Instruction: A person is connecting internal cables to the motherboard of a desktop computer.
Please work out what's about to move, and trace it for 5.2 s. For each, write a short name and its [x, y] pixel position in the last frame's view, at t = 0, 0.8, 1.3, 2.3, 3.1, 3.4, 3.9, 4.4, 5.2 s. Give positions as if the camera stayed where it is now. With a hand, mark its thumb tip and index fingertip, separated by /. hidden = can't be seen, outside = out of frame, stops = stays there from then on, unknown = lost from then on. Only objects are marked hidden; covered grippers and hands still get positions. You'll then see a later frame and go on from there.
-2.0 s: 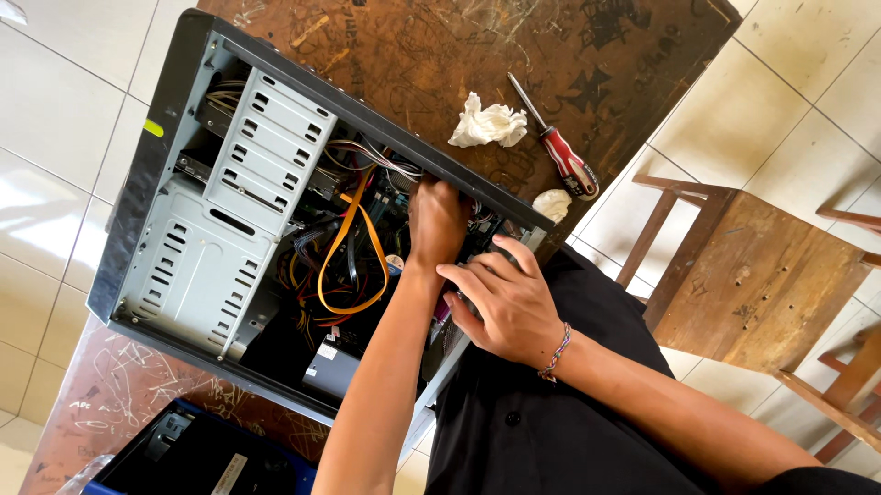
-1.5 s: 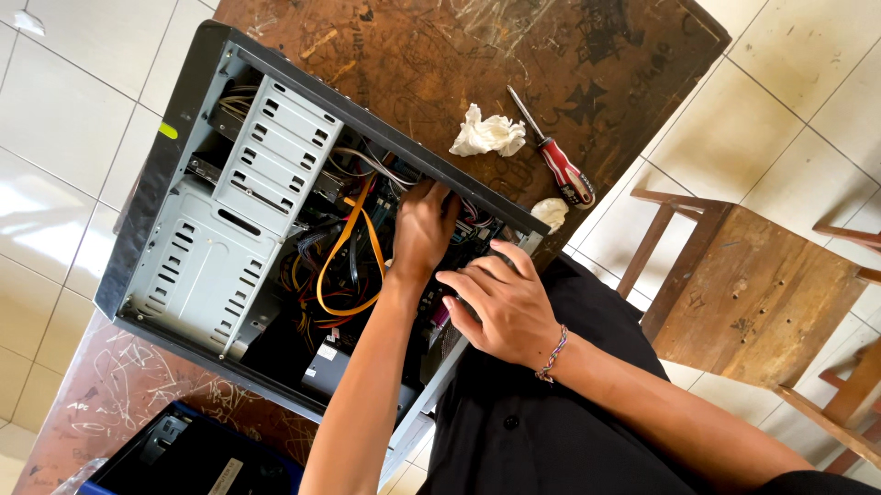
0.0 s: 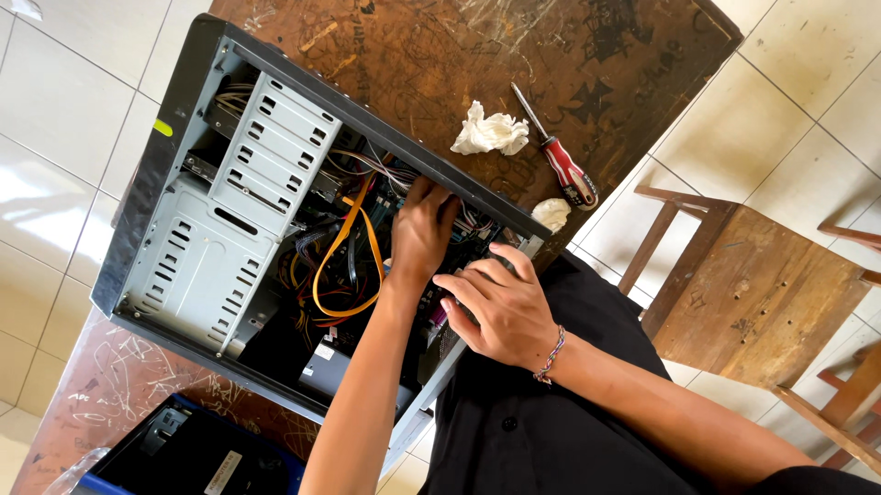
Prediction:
bundle of thin multicolored wires: [395, 176] [398, 181] [398, 177] [393, 173] [393, 169] [396, 169] [385, 170] [406, 219] [398, 185]
left hand: [454, 198]/[455, 185] [456, 195]/[448, 181] [456, 201]/[457, 211] [457, 201]/[453, 206] [460, 193]/[448, 191] [461, 191]/[447, 188] [450, 183]/[453, 178] [411, 253]/[420, 236] [457, 230]/[454, 218]
right hand: [443, 298]/[438, 282] [444, 302]/[440, 285] [443, 300]/[446, 284] [446, 300]/[448, 286] [446, 299]/[449, 288] [448, 302]/[454, 294] [445, 326]/[444, 315] [463, 203]/[454, 195] [443, 214]/[431, 196]

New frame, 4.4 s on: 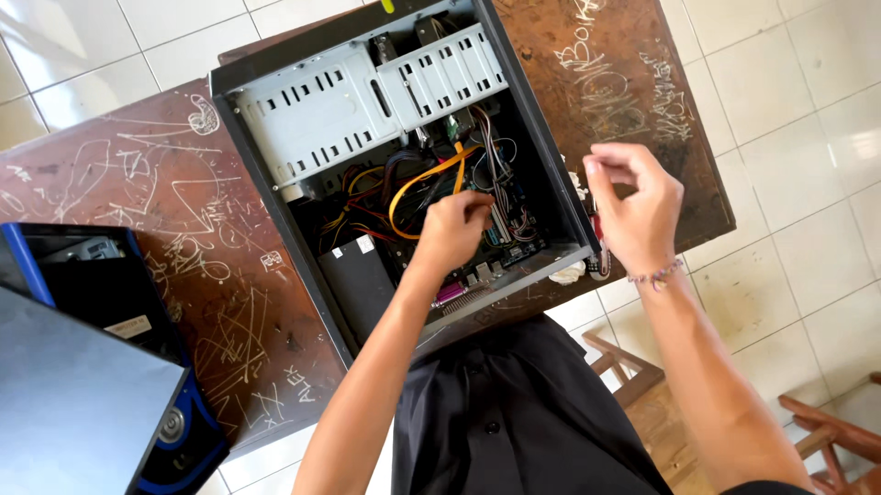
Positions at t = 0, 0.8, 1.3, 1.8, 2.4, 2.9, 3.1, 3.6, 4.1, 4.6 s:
bundle of thin multicolored wires: [497, 179] [492, 162] [491, 157] [492, 164] stops
left hand: [485, 206]/[494, 202] [512, 222]/[515, 212] [518, 224]/[522, 218] [513, 240]/[525, 237] [516, 231]/[526, 224] [527, 212]/[535, 206] [523, 213]/[531, 207] [515, 210]/[527, 207] [514, 215]/[522, 209] [511, 209]/[526, 202]
right hand: [584, 164]/[584, 154] [547, 177]/[552, 156] [549, 174]/[555, 152] [550, 170]/[556, 150] [553, 169]/[558, 151] [553, 162]/[555, 147] [553, 159]/[556, 147] [562, 154]/[559, 145] [592, 148]/[574, 145] [597, 146]/[576, 143]

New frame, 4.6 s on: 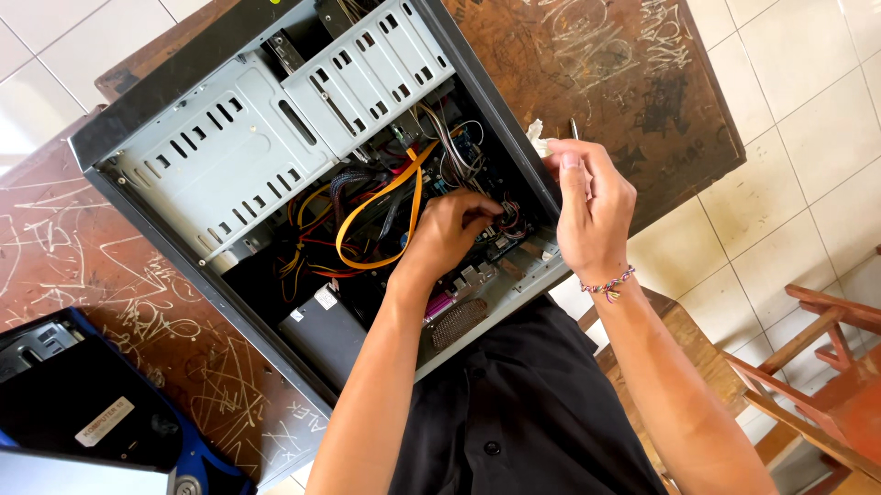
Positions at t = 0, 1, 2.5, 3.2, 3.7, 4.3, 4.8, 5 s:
left hand: [485, 218]/[502, 206] [481, 218]/[493, 208] [486, 213]/[488, 195] [350, 258]/[347, 263] [336, 245]/[338, 248] [324, 241]/[328, 252] [332, 242]/[334, 256] [336, 239]/[339, 253]
right hand: [575, 152]/[549, 145] [578, 153]/[548, 146] [574, 151]/[543, 144] [535, 168]/[534, 167] [544, 158]/[543, 154] [521, 246]/[518, 256] [481, 328]/[479, 321] [476, 327]/[477, 318]

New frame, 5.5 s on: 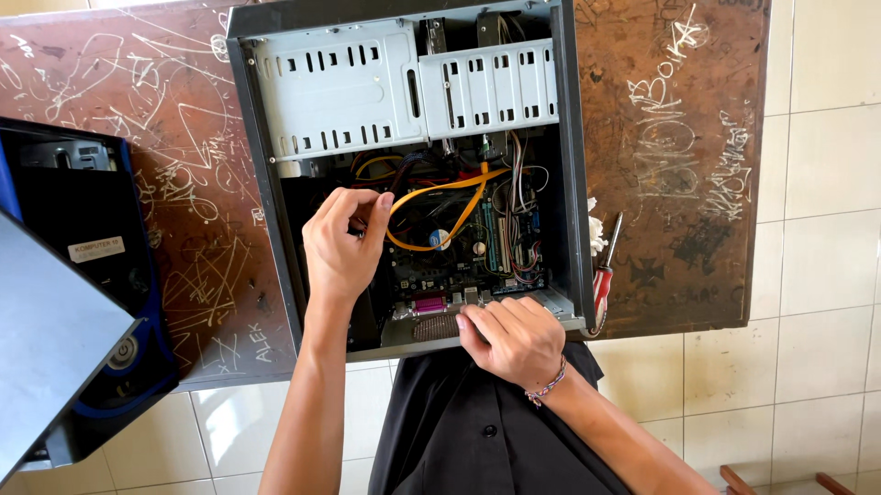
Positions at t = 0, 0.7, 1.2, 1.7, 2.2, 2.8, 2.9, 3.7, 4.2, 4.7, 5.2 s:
left hand: [386, 194]/[382, 207] [347, 194]/[358, 184] [349, 195]/[358, 183] [318, 191]/[327, 176] [284, 193]/[286, 177] [292, 189]/[297, 171] [291, 189]/[296, 171] [291, 188]/[299, 171] [280, 185]/[283, 169] [288, 186]/[290, 174] [292, 183]/[299, 176]
right hand: [463, 317]/[468, 313] [462, 317]/[466, 311] [454, 312]/[465, 315] [448, 307]/[455, 312] [400, 254]/[397, 238] [385, 260]/[387, 220] [388, 263]/[388, 226] [394, 277]/[396, 248] [395, 217]/[382, 203] [389, 207]/[380, 192] [461, 243]/[430, 178]

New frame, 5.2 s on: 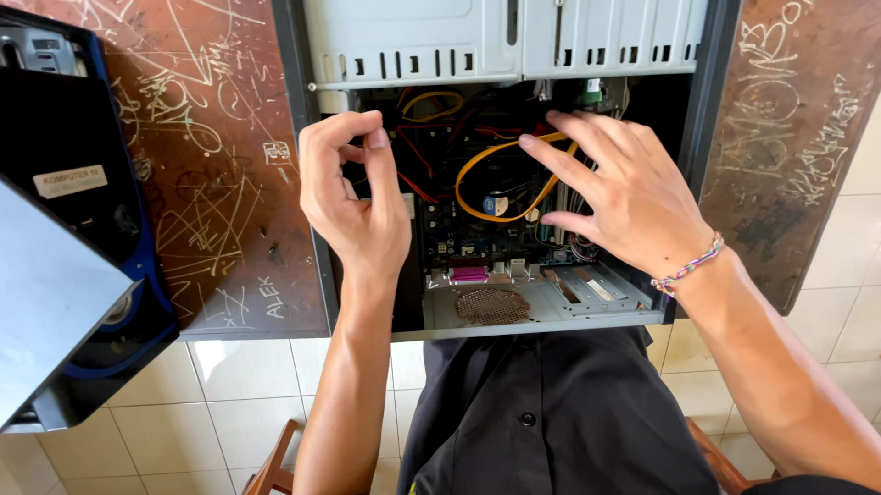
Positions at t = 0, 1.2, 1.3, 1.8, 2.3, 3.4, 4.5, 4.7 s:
bundle of thin multicolored wires: [619, 103] [619, 103] [619, 103] [619, 103] [619, 103] [619, 103] [627, 153] [629, 149]
left hand: [368, 135]/[379, 125] [377, 128]/[388, 120] [376, 128]/[389, 123] [449, 155]/[454, 147] [585, 266]/[603, 221] [583, 282]/[591, 252] [594, 268]/[597, 242] [594, 262]/[599, 223]
right hand: [544, 219]/[528, 137] [556, 144]/[530, 139] [552, 169]/[529, 142] [700, 247]/[737, 210] [738, 283]/[692, 236] [746, 278]/[696, 237] stops

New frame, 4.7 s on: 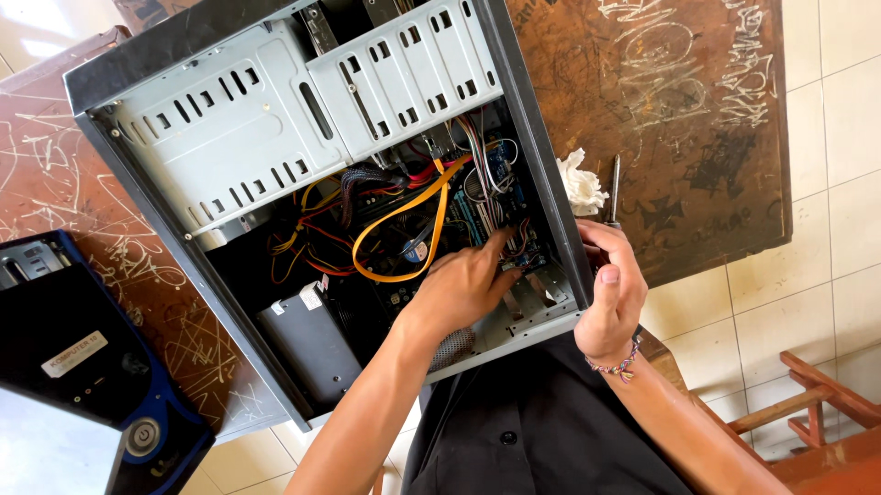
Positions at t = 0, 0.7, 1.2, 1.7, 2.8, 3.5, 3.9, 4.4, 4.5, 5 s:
bundle of thin multicolored wires: [485, 173] [484, 173] [483, 172] [489, 192] [493, 179] [475, 159] [467, 166] [477, 167] [479, 179] [477, 140]
left hand: [512, 276]/[509, 236] [509, 271]/[501, 223] [509, 270]/[499, 222] [486, 230]/[494, 213] [512, 236]/[515, 241] [495, 192]/[484, 182] [474, 190]/[486, 196] [512, 230]/[492, 211] [511, 231]/[490, 235] [506, 177]/[514, 181]
right hand: [618, 266]/[580, 230] [618, 264]/[582, 231] [618, 264]/[581, 230] [619, 268]/[582, 236] [606, 268]/[584, 238] [600, 267]/[578, 243] stops

